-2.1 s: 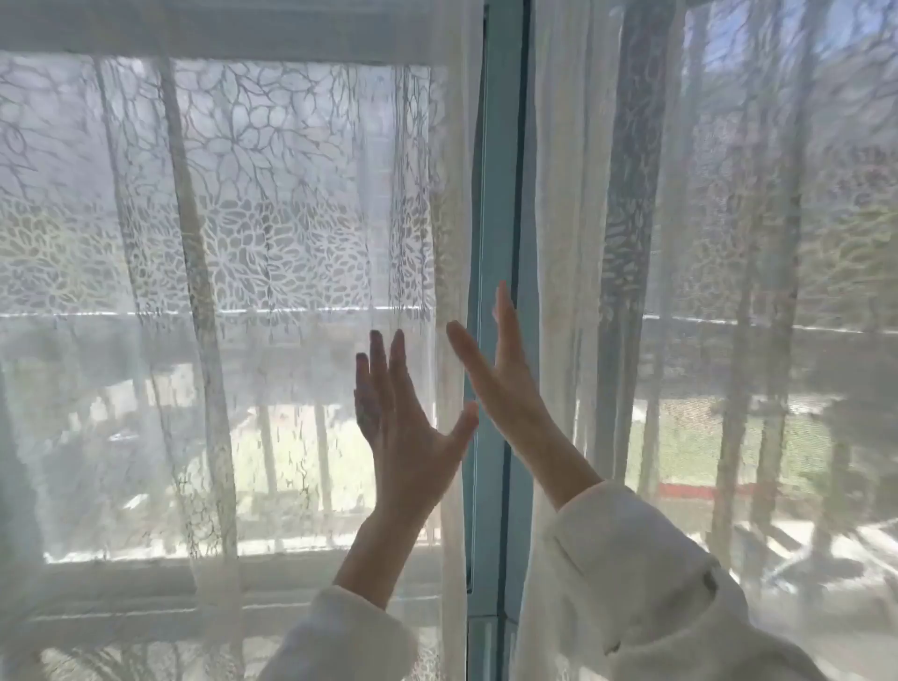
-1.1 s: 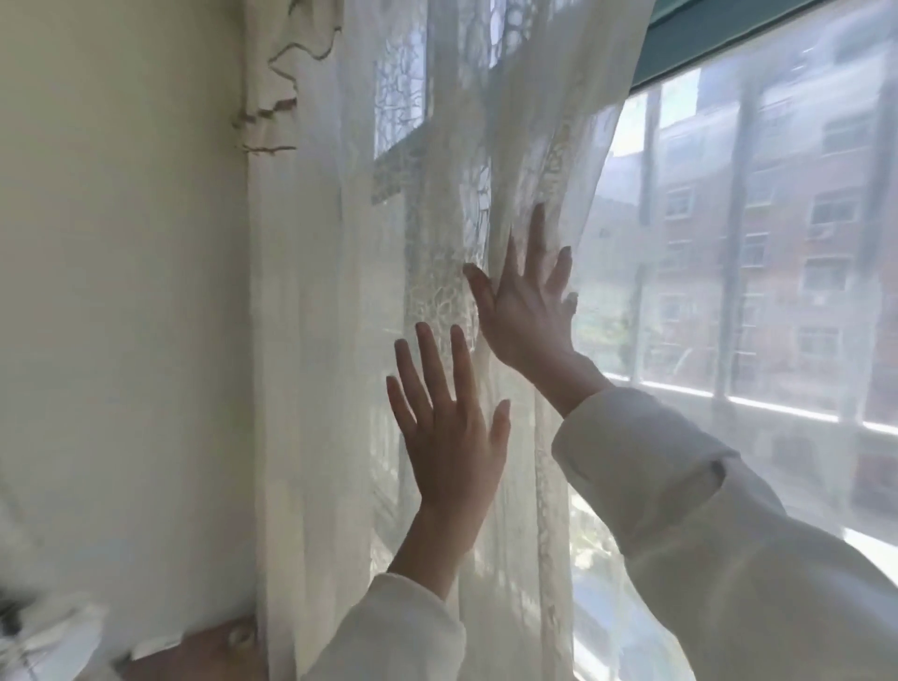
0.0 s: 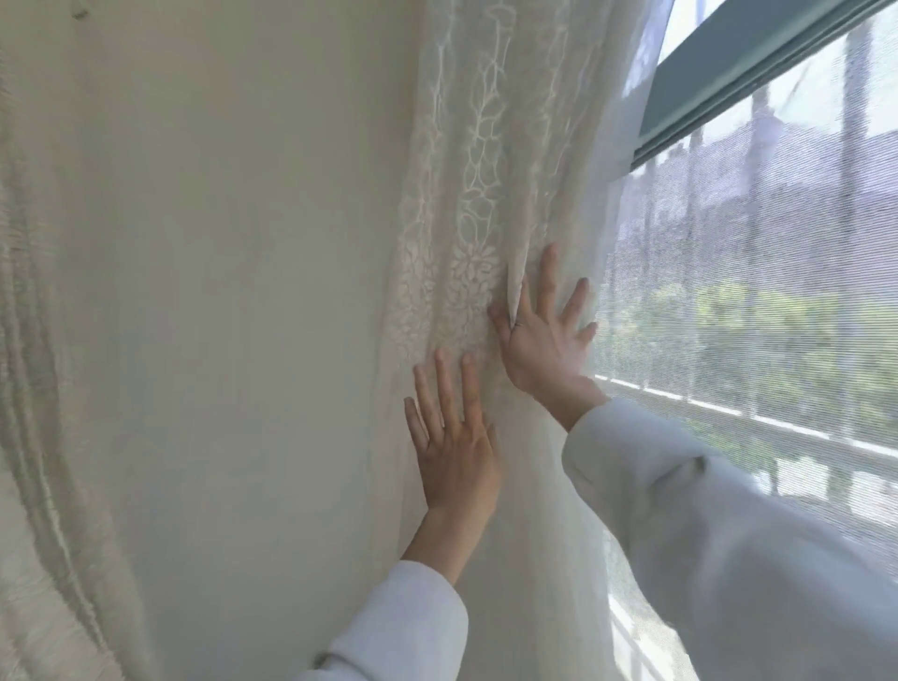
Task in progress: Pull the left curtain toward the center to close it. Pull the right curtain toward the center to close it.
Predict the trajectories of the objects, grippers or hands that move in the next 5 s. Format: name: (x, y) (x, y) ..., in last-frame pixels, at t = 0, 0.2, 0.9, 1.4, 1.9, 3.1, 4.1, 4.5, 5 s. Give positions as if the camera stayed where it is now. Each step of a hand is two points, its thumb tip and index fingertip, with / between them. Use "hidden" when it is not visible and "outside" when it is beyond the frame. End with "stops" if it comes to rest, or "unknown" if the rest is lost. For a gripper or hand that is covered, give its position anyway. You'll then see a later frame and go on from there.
sheer white lace curtain: (505, 323) (466, 323) (442, 317) (444, 328) (444, 329) (399, 382) hidden hidden hidden
left hand: (487, 416)/(469, 357) (448, 389)/(438, 348) (435, 377)/(422, 352) (443, 363)/(428, 343) (450, 364)/(435, 344) (553, 426)/(529, 386) unknown
right hand: (494, 296)/(521, 246) (456, 305)/(474, 270) (437, 326)/(446, 306) (440, 321)/(447, 304) (447, 327)/(455, 308) (568, 382)/(612, 336) unknown

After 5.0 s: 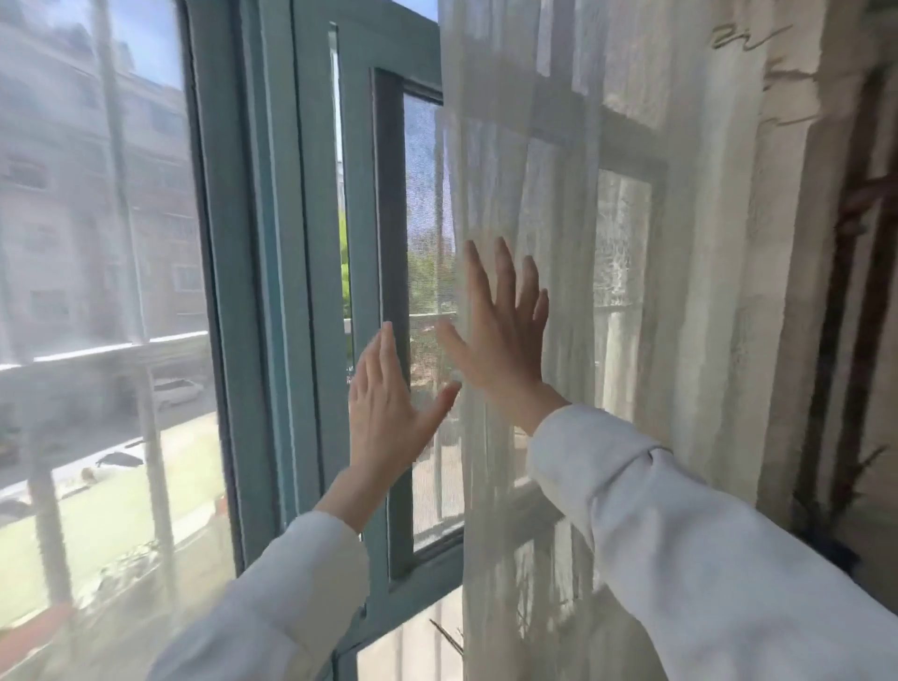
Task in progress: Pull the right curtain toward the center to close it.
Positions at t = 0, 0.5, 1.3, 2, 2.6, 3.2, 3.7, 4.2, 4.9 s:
sheer white lace curtain: (603, 337) (607, 281) (725, 282) (768, 280) (779, 281) (784, 282) (803, 265) (814, 258) (799, 275)
left hand: (464, 378)/(388, 318) (544, 334)/(509, 306) (731, 308)/(699, 291) (745, 303)/(721, 291) (787, 310)/(759, 296) (783, 314)/(749, 291) (793, 310)/(769, 290) (790, 296)/(782, 280) (790, 310)/(765, 291)
right hand: (437, 314)/(470, 239) (492, 276)/(537, 211) (730, 267)/(742, 232) (742, 270)/(757, 249) (772, 270)/(780, 247) (781, 271)/(787, 246) (796, 273)/(802, 245) (812, 264)/(816, 240) (790, 278)/(809, 259)

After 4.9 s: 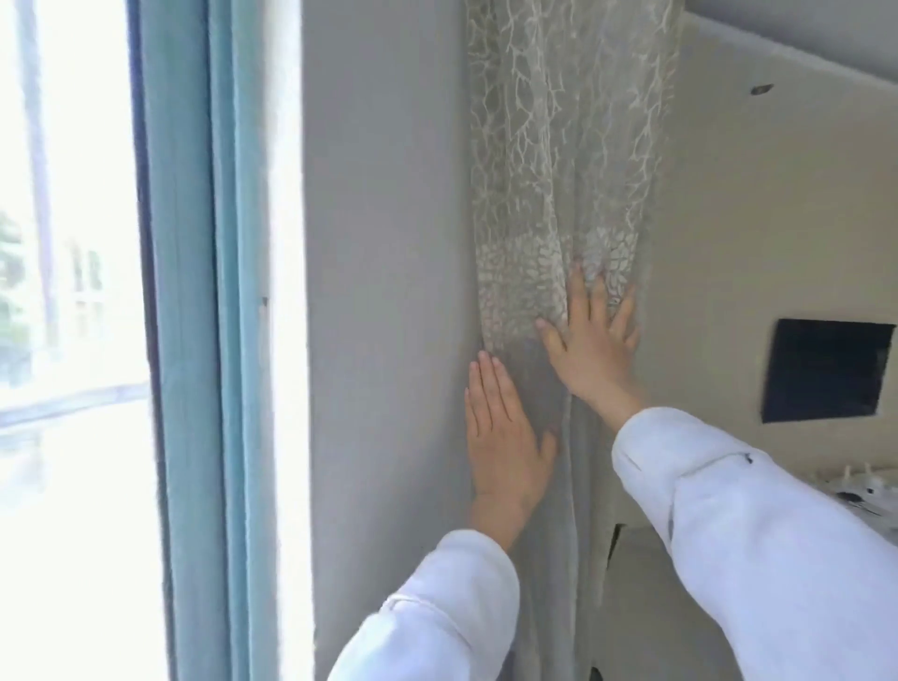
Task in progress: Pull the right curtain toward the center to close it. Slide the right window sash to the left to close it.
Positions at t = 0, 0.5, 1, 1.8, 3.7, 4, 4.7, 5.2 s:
sheer white lace curtain: (561, 309) (384, 307) (384, 307) (384, 307) (384, 307) (384, 307) (384, 307) hidden
left hand: (546, 413)/(487, 355) (360, 559)/(178, 425) unknown
right hand: (541, 314)/(578, 263) (340, 335)/(406, 232) unknown

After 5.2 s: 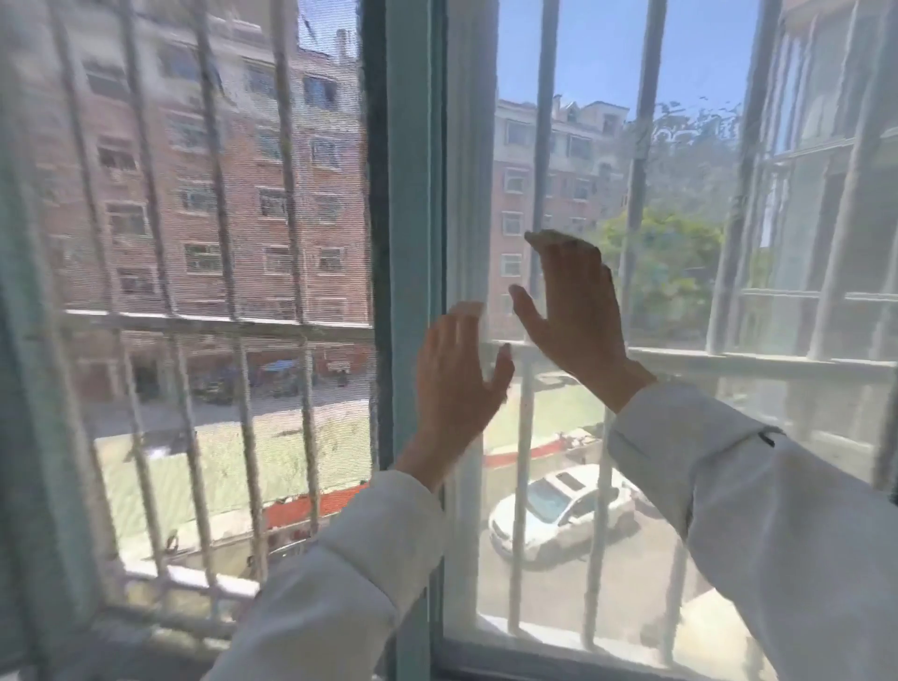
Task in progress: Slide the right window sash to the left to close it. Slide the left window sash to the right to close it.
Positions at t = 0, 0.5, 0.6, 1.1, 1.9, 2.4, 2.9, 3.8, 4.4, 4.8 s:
left hand: (507, 343)/(480, 304) (47, 361)/(3, 317) outside outside outside outside outside outside outside outside
right hand: (517, 286)/(532, 238) (49, 328)/(86, 275) outside outside outside outside outside outside outside outside

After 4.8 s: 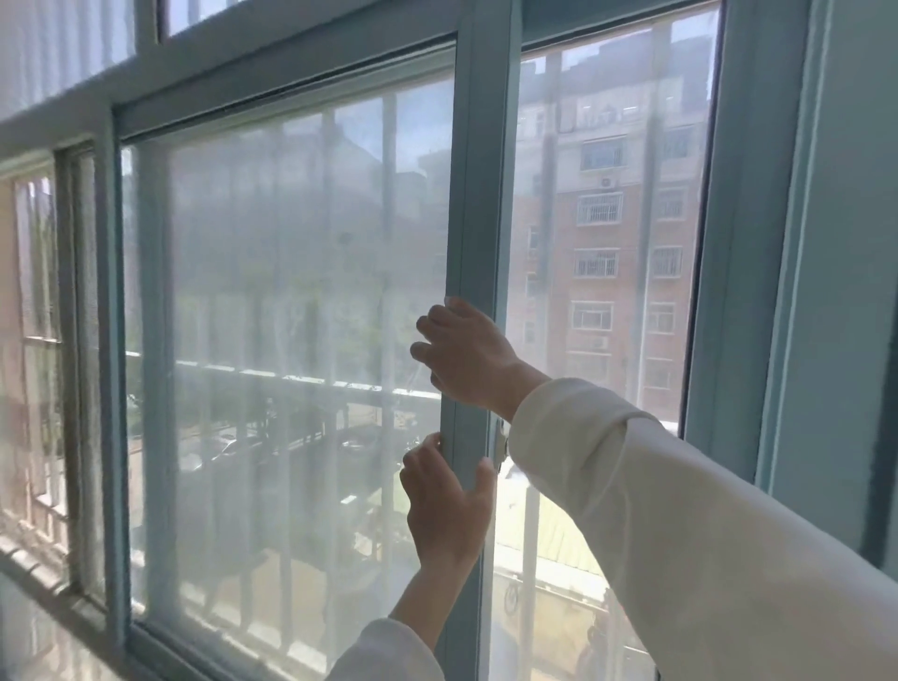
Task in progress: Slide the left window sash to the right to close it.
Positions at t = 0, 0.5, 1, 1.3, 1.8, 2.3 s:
teal-framed sliding window sash: (274, 379) (334, 390) (416, 405) (437, 409) (422, 412) (386, 410)
left hand: (480, 457)/(439, 433) (550, 467)/(506, 447) (695, 486)/(637, 469) (730, 493)/(666, 476) (731, 507)/(667, 472) (699, 530)/(643, 472)
right hand: (423, 360)/(410, 337) (490, 364)/(476, 344) (626, 375)/(605, 363) (669, 391)/(649, 374) (686, 405)/(657, 373) (689, 424)/(657, 380)

